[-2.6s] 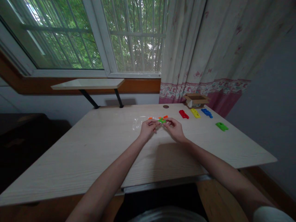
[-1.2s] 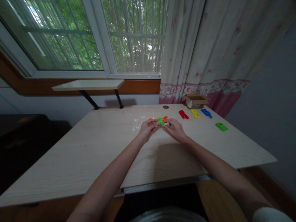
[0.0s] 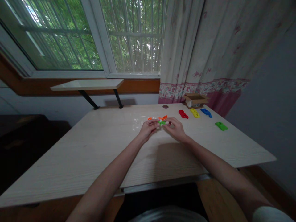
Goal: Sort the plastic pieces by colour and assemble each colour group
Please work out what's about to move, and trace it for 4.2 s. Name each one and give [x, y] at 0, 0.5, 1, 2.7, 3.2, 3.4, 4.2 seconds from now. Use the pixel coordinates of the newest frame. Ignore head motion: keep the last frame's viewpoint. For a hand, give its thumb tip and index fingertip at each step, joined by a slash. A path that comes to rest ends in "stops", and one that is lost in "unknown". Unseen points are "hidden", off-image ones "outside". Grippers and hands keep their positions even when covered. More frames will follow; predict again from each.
small green plastic piece: [162, 123] [162, 122] [163, 126] hidden hidden [227, 130] hidden
left hand: [161, 124]/[159, 122] [162, 125]/[160, 119] [162, 126]/[158, 123] [159, 123]/[157, 123] [159, 123]/[156, 123] [158, 123]/[156, 123] [149, 121]/[149, 121]

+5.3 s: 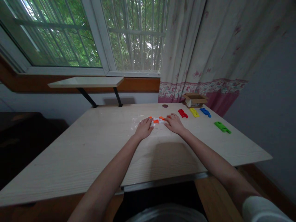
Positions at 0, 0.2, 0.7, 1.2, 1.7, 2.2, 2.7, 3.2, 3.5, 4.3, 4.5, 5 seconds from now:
left hand: [152, 127]/[153, 119] [152, 127]/[153, 119] [152, 127]/[153, 119] [157, 121]/[156, 119] [158, 119]/[156, 118] [159, 120]/[157, 118] [160, 122]/[159, 119] [161, 121]/[159, 118] [159, 120]/[157, 117] stops

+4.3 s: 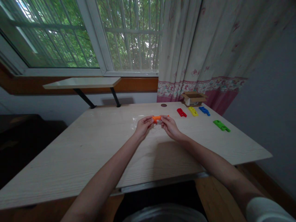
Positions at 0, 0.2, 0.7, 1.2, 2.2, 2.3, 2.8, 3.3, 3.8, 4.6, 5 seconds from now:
orange plastic piece: [157, 118] [157, 118] [157, 118] [157, 119] [156, 120] [155, 120] [157, 120] [156, 119] [162, 114] [162, 115] [195, 118]
left hand: [155, 120]/[154, 117] [155, 120]/[154, 117] [155, 120]/[154, 116] [157, 122]/[155, 118] [155, 121]/[156, 119] [155, 121]/[156, 119] [154, 121]/[154, 120] [153, 118]/[153, 120] [150, 118]/[152, 118] stops
right hand: [161, 118]/[160, 117] [160, 119]/[160, 117] [159, 120]/[159, 116] [157, 122]/[158, 118] [156, 123]/[157, 119] [156, 124]/[156, 119] [157, 122]/[158, 116] [158, 121]/[159, 119] [163, 116]/[161, 117] [164, 118]/[165, 116] [195, 119]/[195, 118]

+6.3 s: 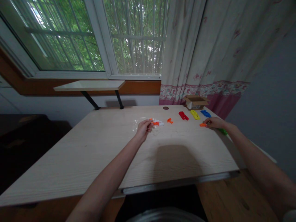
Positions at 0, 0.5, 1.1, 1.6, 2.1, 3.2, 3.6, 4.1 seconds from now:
notched orange plastic piece: [170, 120] [170, 120] [170, 120] hidden hidden [162, 120] [163, 123] [165, 122]
orange plastic piece: [156, 124] [156, 124] [156, 124] [156, 124] [156, 124] [160, 124] [160, 124] [162, 123]
small orange plastic piece: [152, 120] [152, 120] [152, 120] [152, 120] [151, 121] [161, 121] [162, 124] [165, 124]
left hand: [153, 121]/[153, 121] [152, 121]/[153, 121] [147, 121]/[148, 121] [148, 125]/[148, 123] [147, 125]/[147, 125] [162, 127]/[160, 125] [159, 127]/[160, 124] [160, 123]/[159, 121]
right hand: [206, 127]/[204, 125] [206, 127]/[204, 125] [177, 121]/[174, 118] [157, 119]/[152, 118] [154, 120]/[148, 120] [163, 123]/[161, 118] [163, 126]/[162, 121] [163, 125]/[163, 121]

